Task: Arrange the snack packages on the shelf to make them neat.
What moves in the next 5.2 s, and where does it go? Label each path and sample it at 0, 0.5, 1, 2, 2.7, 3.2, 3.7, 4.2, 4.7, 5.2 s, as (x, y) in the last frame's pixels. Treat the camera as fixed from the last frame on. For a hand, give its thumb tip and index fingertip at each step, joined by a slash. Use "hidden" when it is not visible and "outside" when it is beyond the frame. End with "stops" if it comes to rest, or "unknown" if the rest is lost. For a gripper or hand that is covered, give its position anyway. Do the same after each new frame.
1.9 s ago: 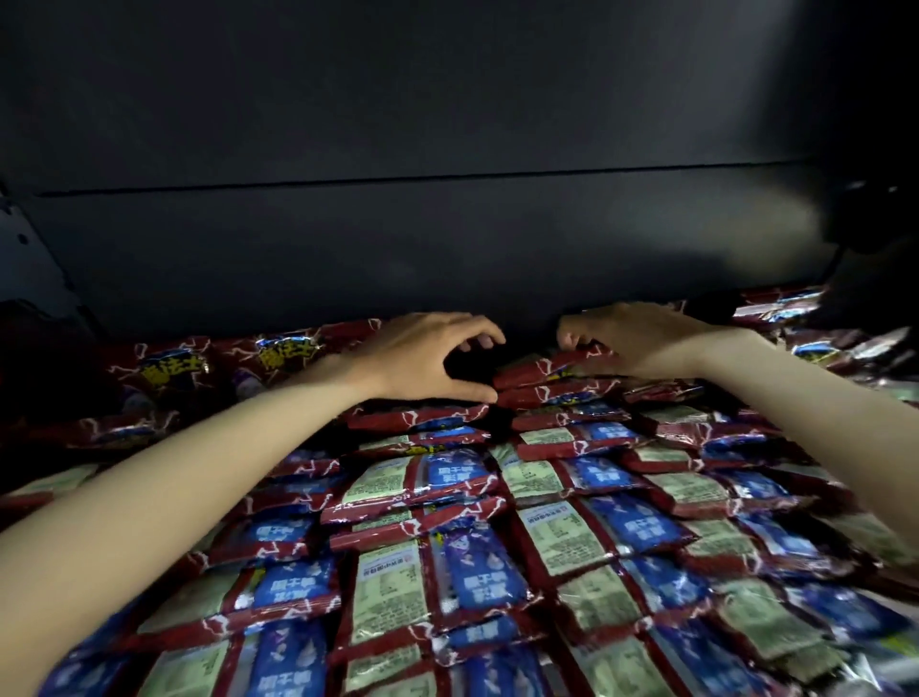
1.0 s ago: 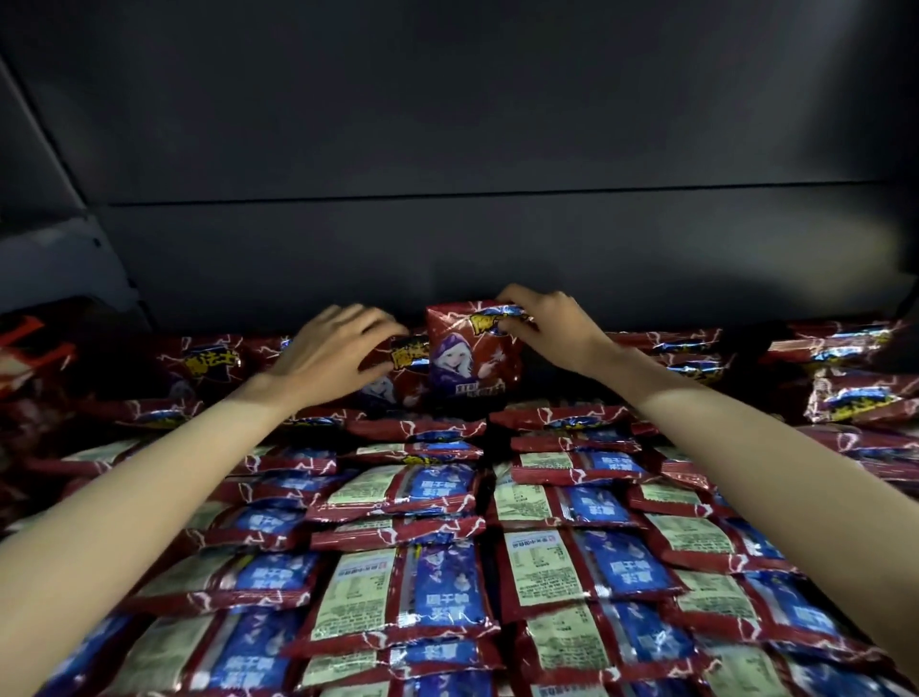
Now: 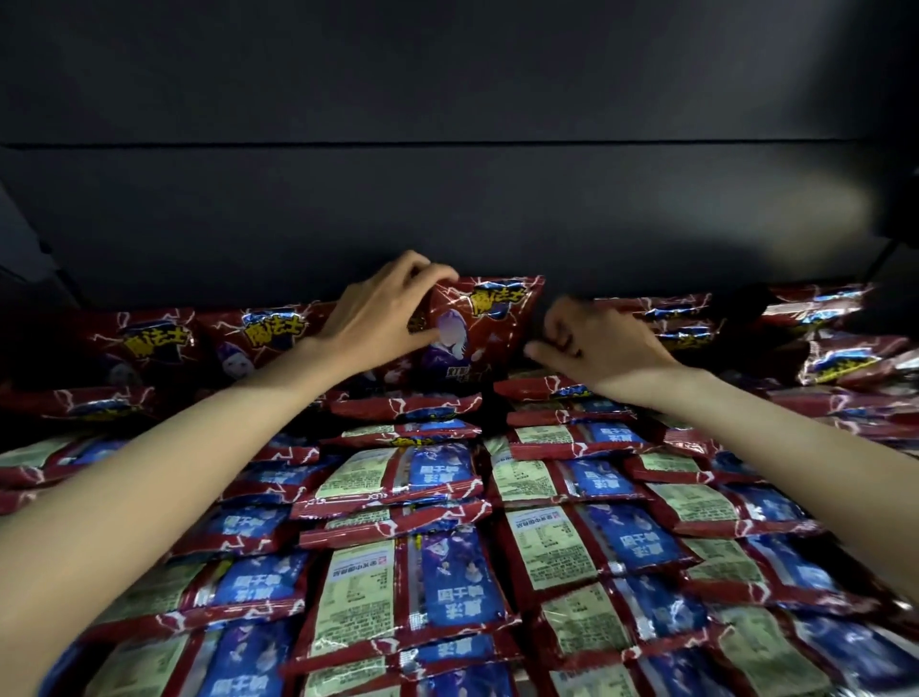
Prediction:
red snack packet: (478, 329) (514, 317) (491, 329) (491, 334) (403, 334) (403, 334) hidden hidden hidden hidden
red snack packet: (675, 338) (675, 338) (675, 338) (675, 338) (675, 338) (652, 330) (622, 324) stops
left hand: (443, 334)/(448, 273) (474, 340)/(507, 272) (444, 348)/(491, 295) (461, 356)/(506, 313) (603, 312)/(631, 279) (597, 333)/(668, 299) (579, 322)/(642, 294) (572, 322)/(630, 287) (587, 360)/(632, 306) (592, 345)/(628, 314)
right hand: (524, 339)/(546, 332) (521, 388)/(504, 389) (514, 375)/(501, 374) (537, 408)/(523, 388) (685, 378)/(666, 309) (673, 422)/(638, 342) (650, 359)/(629, 345) (625, 394)/(604, 374) (656, 423)/(618, 378) (658, 436)/(614, 375)

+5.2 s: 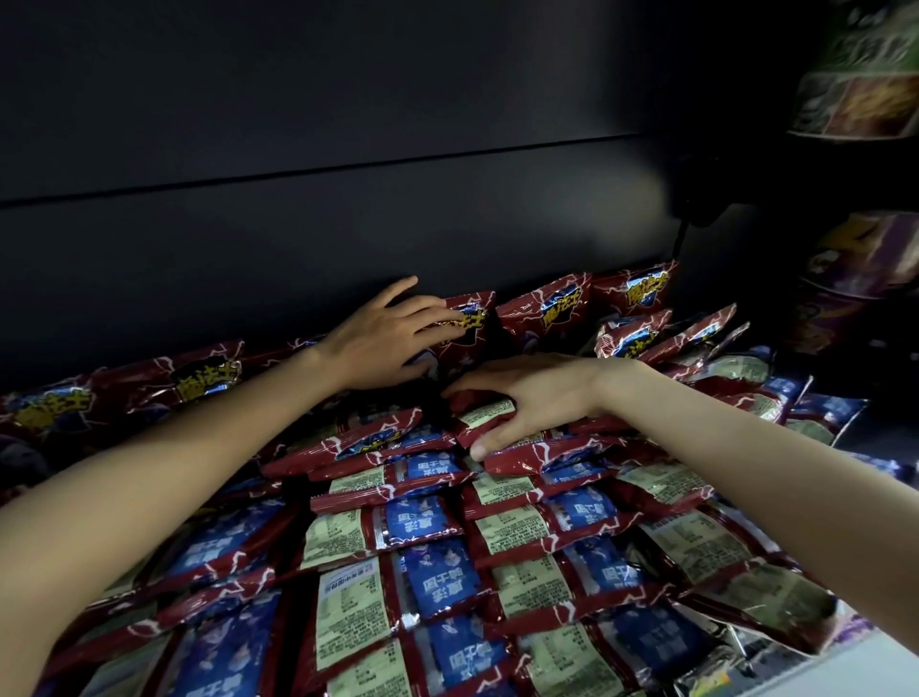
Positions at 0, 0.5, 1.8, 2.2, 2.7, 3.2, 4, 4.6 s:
red snack packet: hidden (631, 388) (601, 367) (599, 364) (595, 359) (570, 337) (569, 337) (548, 337)
red snack packet: hidden hidden hidden (668, 358) (696, 342) (665, 316) (657, 313) (652, 304)
left hand: (431, 360)/(460, 324) (523, 319)/(550, 269) (520, 328)/(551, 303) (598, 325)/(625, 291) (670, 316)/(637, 309) (597, 322)/(599, 288) (574, 322)/(618, 299) (578, 356)/(640, 306)
right hand: (468, 450)/(440, 390) (621, 336)/(596, 311) (646, 366)/(596, 332) (695, 348)/(658, 327) (704, 350)/(673, 325) (676, 306)/(649, 278) (641, 294)/(628, 253) (681, 365)/(653, 354)

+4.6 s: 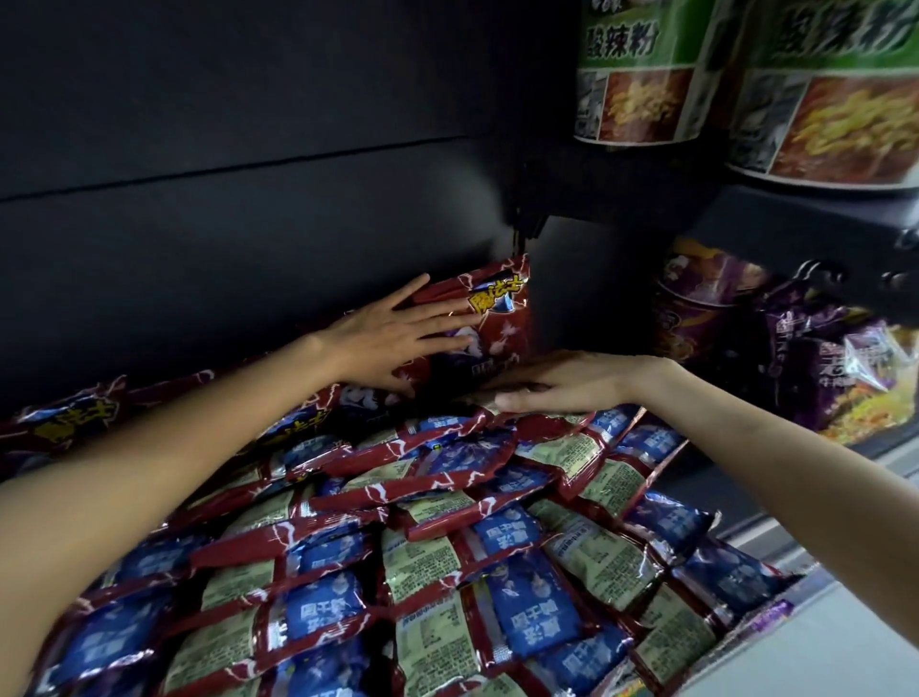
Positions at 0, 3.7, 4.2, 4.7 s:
red snack packet: hidden (239, 401) (229, 405) (219, 409)
red snack packet: hidden (73, 519) (101, 490) (91, 436)
left hand: (415, 388)/(473, 330) (204, 419)/(242, 380) (85, 503)/(111, 460) (76, 419)/(84, 355)
right hand: (499, 400)/(488, 383) (326, 363)/(309, 338) unknown

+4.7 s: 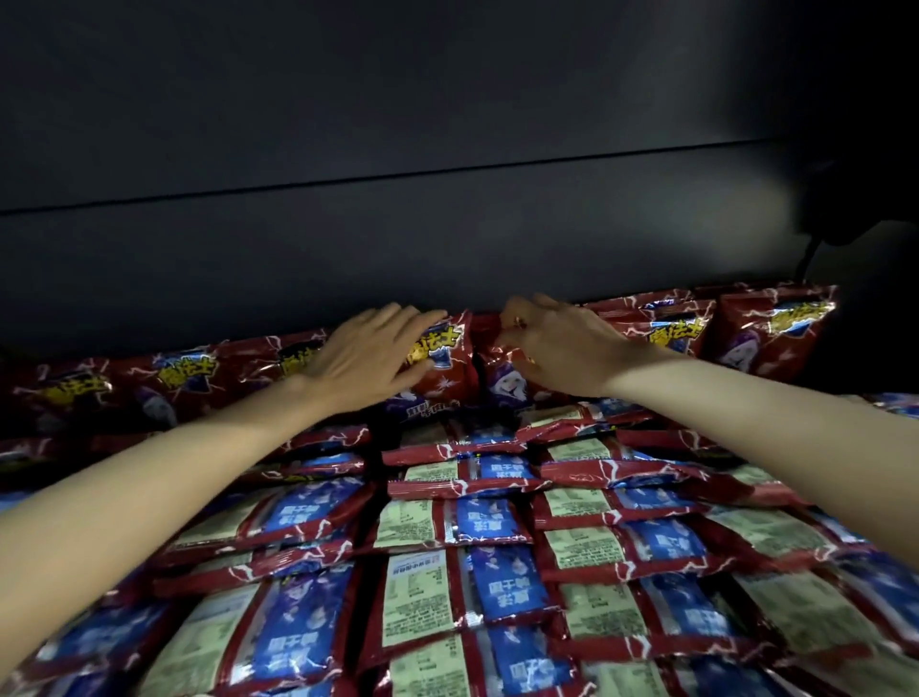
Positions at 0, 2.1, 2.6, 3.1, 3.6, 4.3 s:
red snack packet: hidden hidden hidden hidden (141, 510) (180, 426)
red snack packet: hidden hidden hidden hidden (297, 453) (284, 408)
left hand: (434, 349)/(435, 301) (428, 413)/(456, 324) (454, 388)/(489, 345) (456, 391)/(494, 357) (223, 442)/(239, 413) (163, 413)/(192, 377)
right hand: (511, 357)/(492, 339) (509, 330)/(513, 323) (506, 331)/(508, 310) (547, 330)/(529, 312) (394, 397)/(387, 396) (280, 374)/(278, 358)

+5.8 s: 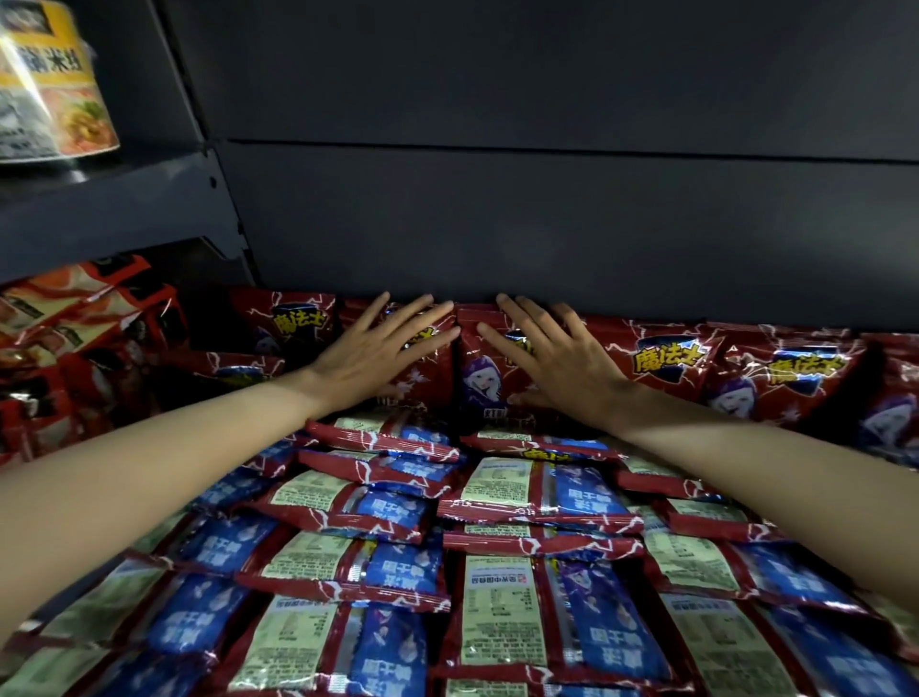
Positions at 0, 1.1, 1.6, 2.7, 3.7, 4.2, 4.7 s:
red snack packet: (402, 359) (396, 361) (397, 354) (369, 338) (369, 338) (369, 338) hidden
red snack packet: (223, 369) (249, 374) (286, 344) (264, 333) (264, 333) (264, 333) hidden
red snack packet: hidden (261, 418) (261, 418) (263, 431) (278, 385) (271, 398) (280, 373)
red snack packet: (385, 435) (385, 435) (385, 435) (376, 435) (387, 383) (390, 397) (392, 373)
left hand: (398, 392)/(449, 318) (265, 364)/(279, 341) (306, 340)/(303, 283) (273, 442)/(271, 416) (279, 398)/(296, 340) (272, 419)/(294, 358) (293, 356)/(301, 306)
right hand: (509, 398)/(491, 315) (450, 389)/(408, 351) (465, 388)/(421, 343) (368, 458)/(388, 436) (382, 388)/(366, 326) (383, 419)/(362, 350) (403, 370)/(364, 293)

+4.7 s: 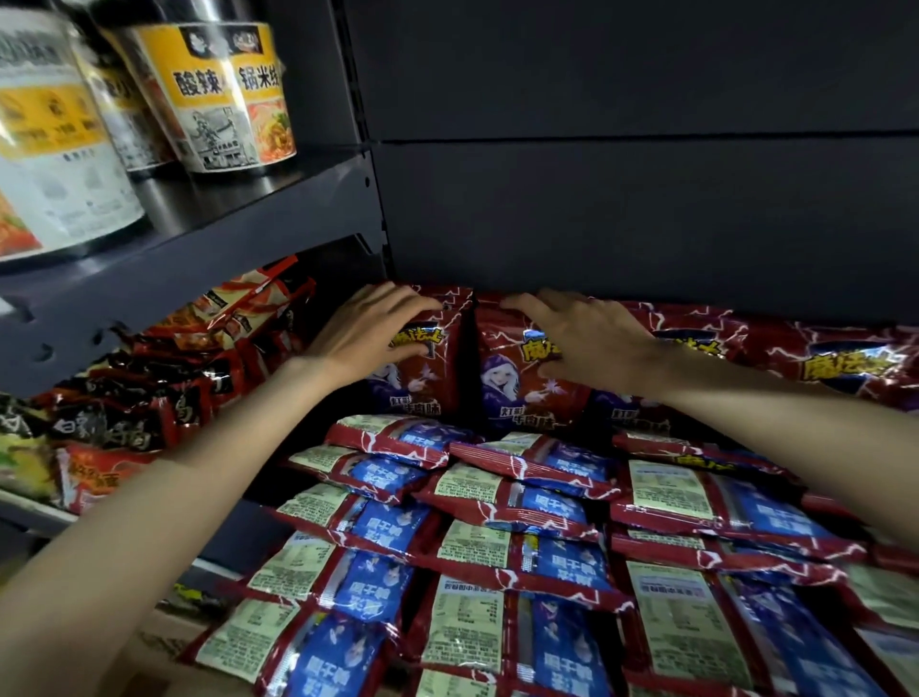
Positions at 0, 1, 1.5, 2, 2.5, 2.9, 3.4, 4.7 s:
red snack packet: (696, 454) (696, 454) (696, 454) (696, 455) (658, 392) (667, 391) (662, 388) (811, 412)
red snack packet: hidden hidden hidden outside (906, 439) (824, 412) (819, 413) outside
left hand: (425, 347)/(433, 299) (428, 401)/(445, 298) (448, 374)/(454, 295) (701, 456)/(699, 417) (661, 348)/(660, 324) (670, 408)/(699, 333) (640, 436)/(695, 329) outside
right hand: (535, 365)/(503, 287) (509, 390)/(503, 312) (533, 371)/(517, 287) (896, 532)/(841, 465) outside/(885, 354) (869, 345)/(828, 320) (807, 408)/(764, 361) outside

